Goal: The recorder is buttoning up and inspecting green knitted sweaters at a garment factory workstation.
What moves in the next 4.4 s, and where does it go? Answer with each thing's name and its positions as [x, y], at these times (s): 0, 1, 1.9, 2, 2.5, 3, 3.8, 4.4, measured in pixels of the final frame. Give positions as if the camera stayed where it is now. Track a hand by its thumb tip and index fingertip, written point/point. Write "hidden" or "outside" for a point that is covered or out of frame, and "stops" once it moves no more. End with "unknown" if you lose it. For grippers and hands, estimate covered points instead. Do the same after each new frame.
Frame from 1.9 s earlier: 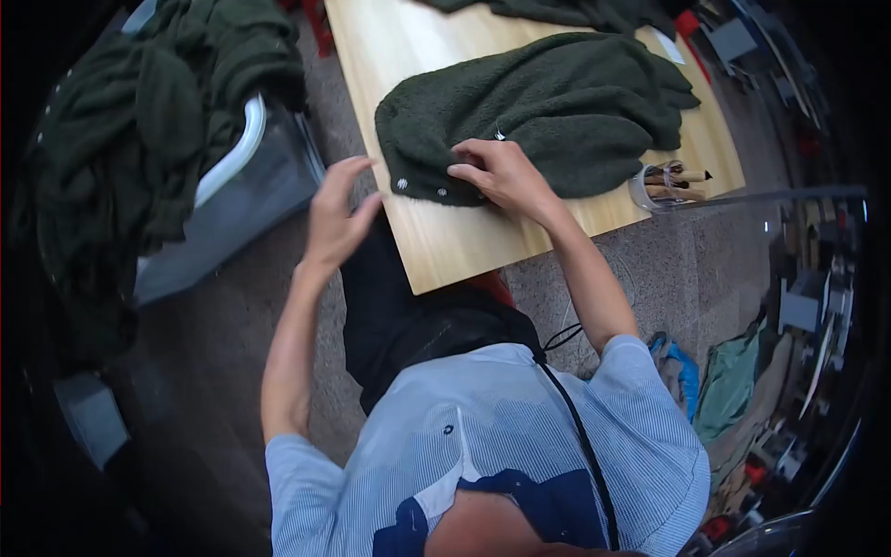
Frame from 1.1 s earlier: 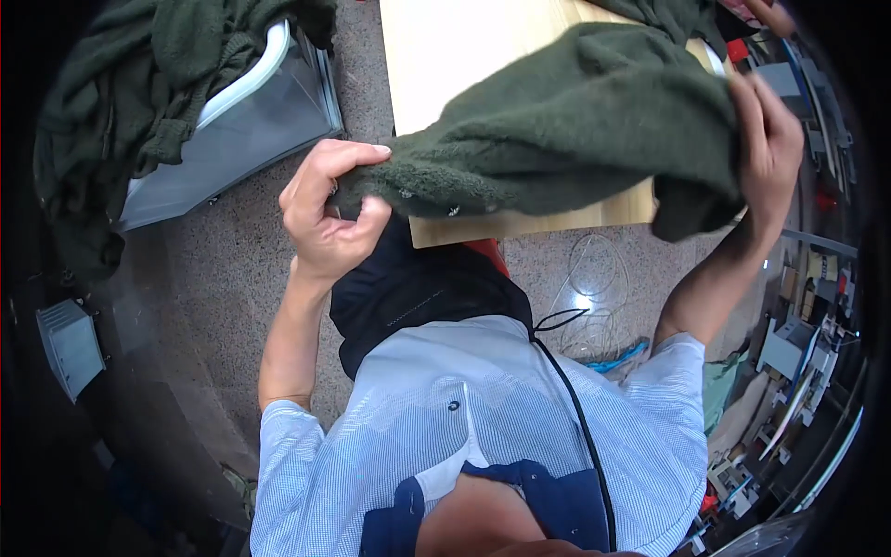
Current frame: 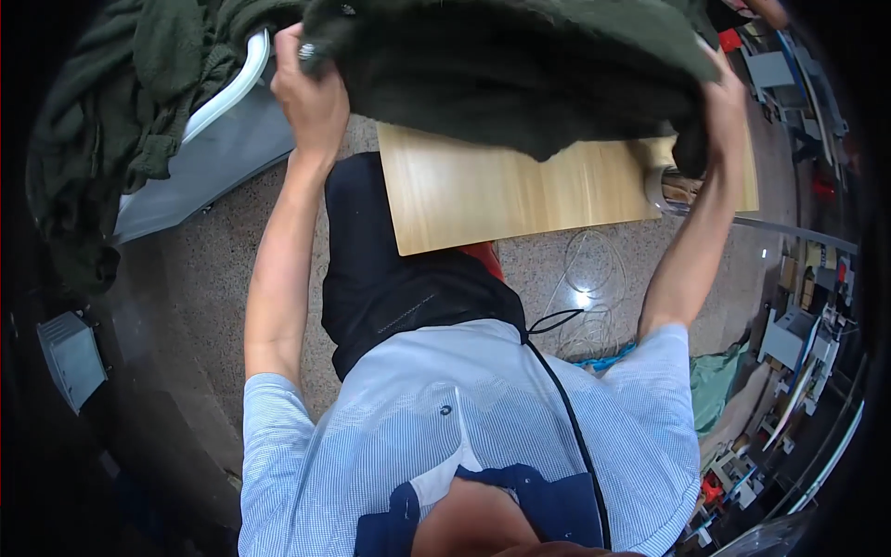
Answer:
green knitted sweater with silver buttons: [515, 70] [535, 98] [492, 116] [490, 114] [494, 103] [499, 97] [534, 91] [533, 96]
left hand: [321, 45]/[317, 23] [422, 114]/[447, 79] [439, 185]/[441, 183] [444, 184]/[444, 182] [444, 184]/[438, 173] [444, 188]/[441, 176] [418, 126]/[413, 129] [402, 144]/[404, 153]
right hand: [683, 56]/[683, 35] [473, 207]/[479, 193] [462, 184]/[454, 178] [458, 190]/[452, 172] [458, 184]/[463, 171] [456, 183]/[450, 176] [443, 141]/[437, 128] [428, 150]/[431, 140]

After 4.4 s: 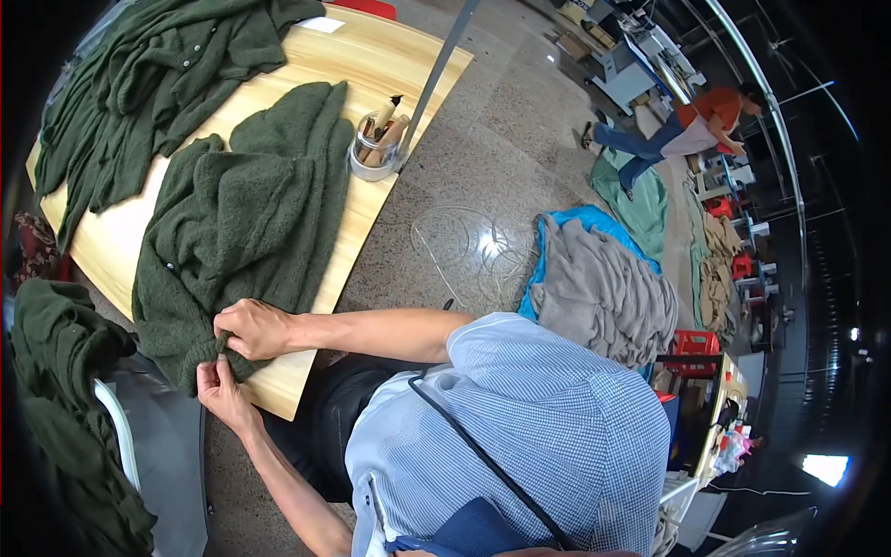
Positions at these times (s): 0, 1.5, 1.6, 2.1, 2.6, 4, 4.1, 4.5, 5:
green knitted sweater with silver buttons: [239, 230] [218, 260] [214, 261] [221, 274] [233, 283] [220, 296] [222, 291] [219, 294] [214, 295]
left hand: [218, 354]/[224, 357] [260, 349]/[245, 342] [253, 348]/[238, 341] [255, 347]/[242, 342] [255, 346]/[238, 339] [242, 379]/[233, 356] [249, 390]/[238, 366] [251, 375]/[241, 373] [263, 377]/[237, 386]
right hand: [230, 342]/[224, 334] [254, 338]/[251, 333] [250, 338]/[245, 331] [250, 333]/[247, 331] [246, 330]/[239, 327] [255, 350]/[249, 332] [265, 350]/[259, 330] [271, 351]/[262, 337] [269, 349]/[258, 342]

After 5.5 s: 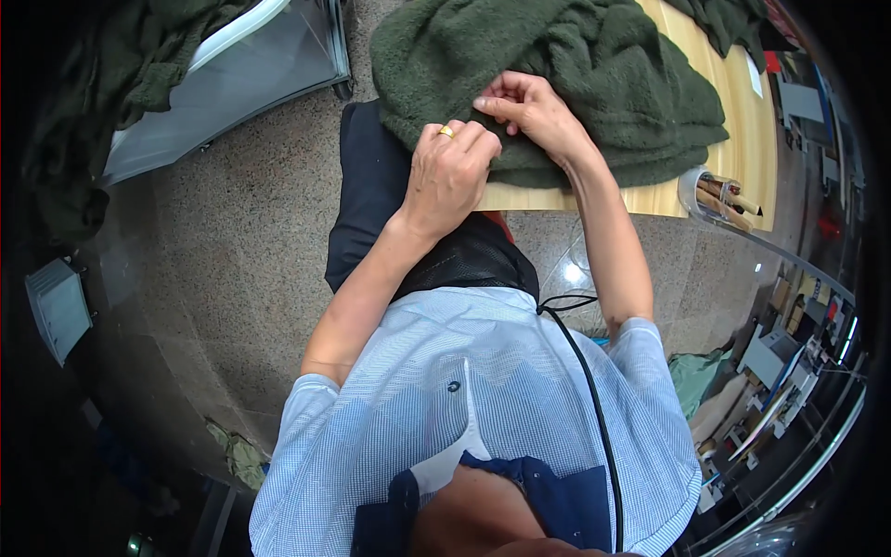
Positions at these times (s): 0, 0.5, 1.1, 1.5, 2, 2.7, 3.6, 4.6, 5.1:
left hand: [494, 163]/[489, 153] [493, 151]/[486, 141] [483, 147]/[486, 136] [482, 140]/[484, 131] [478, 143]/[481, 131] [476, 150]/[481, 140] [481, 160]/[488, 147] [482, 158]/[487, 147] [475, 158]/[486, 148]
right hand: [478, 106]/[482, 104] [501, 150]/[497, 136] [501, 154]/[496, 135] [496, 151]/[496, 139] [500, 156]/[507, 144] [467, 89]/[471, 95] [452, 109]/[460, 106] [484, 134]/[495, 120] [477, 117]/[486, 100]

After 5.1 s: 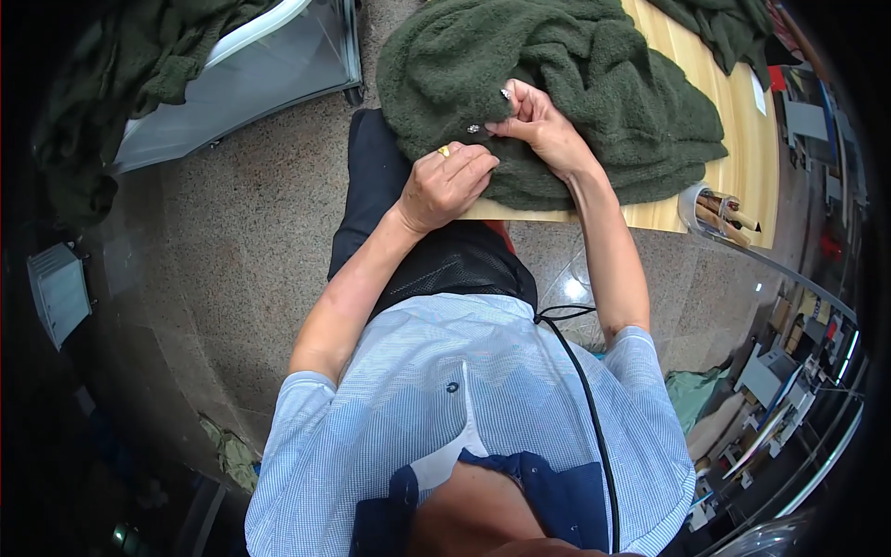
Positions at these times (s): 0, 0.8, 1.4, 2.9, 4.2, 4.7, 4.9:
left hand: [481, 168]/[492, 159] [484, 166]/[490, 157] [478, 162]/[483, 153] [483, 145]/[481, 130] [484, 151]/[485, 139] [485, 146]/[481, 130] [485, 146]/[480, 129]
right hand: [485, 128]/[494, 112] [471, 138]/[497, 141] [489, 141]/[493, 140] [494, 143]/[509, 145] [497, 149]/[500, 141] [500, 138]/[503, 131] [500, 140]/[501, 133]

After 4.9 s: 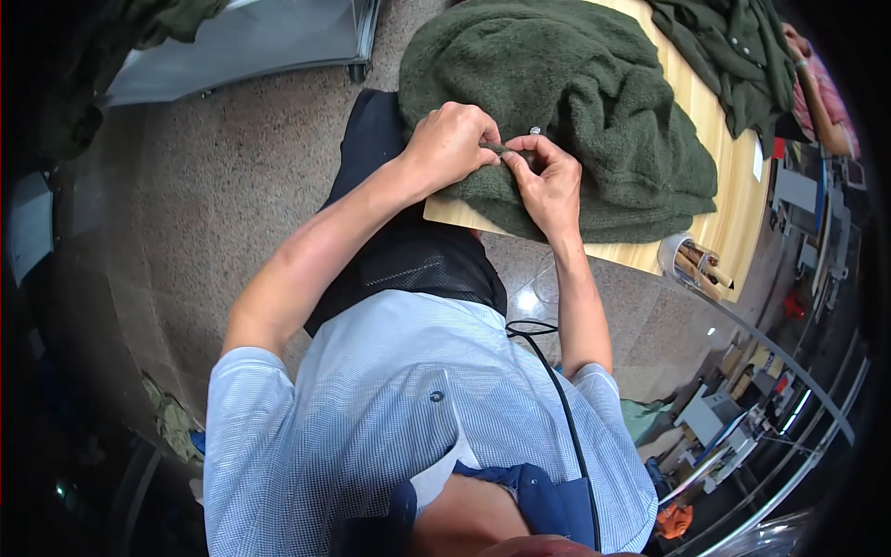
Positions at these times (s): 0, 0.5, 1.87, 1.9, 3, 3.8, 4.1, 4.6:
green knitted sweater with silver buttons: [560, 118] [551, 118] [547, 122] [547, 123] [544, 129] [545, 132] [541, 136] [540, 137]
left hand: [491, 155]/[490, 137] [491, 159]/[492, 145] [493, 157]/[491, 150] [491, 157]/[489, 152] [497, 154]/[499, 147] [510, 165]/[502, 149] [503, 167]/[499, 153] [498, 163]/[499, 153]

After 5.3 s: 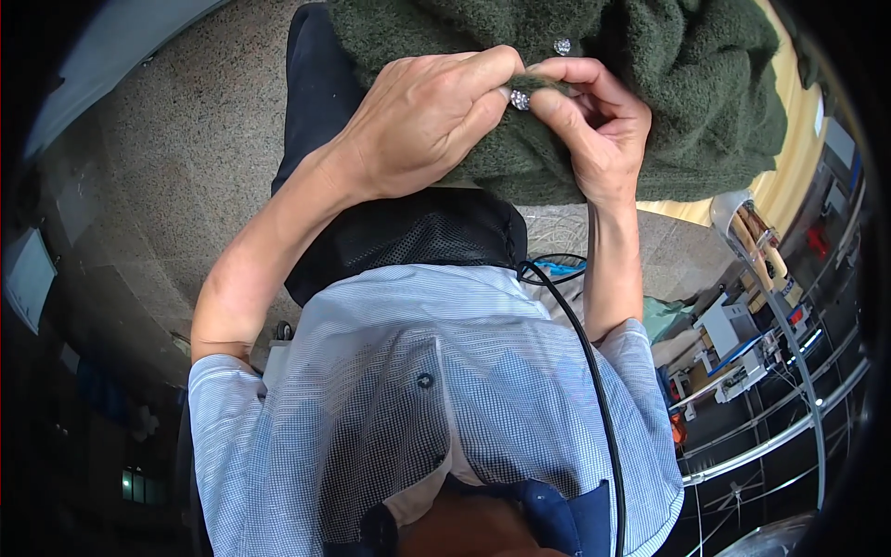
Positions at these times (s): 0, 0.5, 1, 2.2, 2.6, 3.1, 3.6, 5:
green knitted sweater with silver buttons: [568, 58] [570, 59] [573, 61] [628, 37] [636, 31] [638, 40] [633, 41] [612, 43]
left hand: [500, 98]/[493, 90] [512, 91]/[500, 85] [519, 117]/[492, 84] [538, 131]/[529, 72] [520, 131]/[531, 123] [540, 148]/[544, 124] [525, 91]/[534, 76] [526, 115]/[527, 101]
right hand: [526, 98]/[530, 71] [525, 108]/[527, 73] [521, 84]/[519, 65] [503, 1]/[518, 23] [551, 65]/[591, 85] [559, 78]/[580, 97] [573, 96]/[590, 74] [556, 114]/[558, 100]

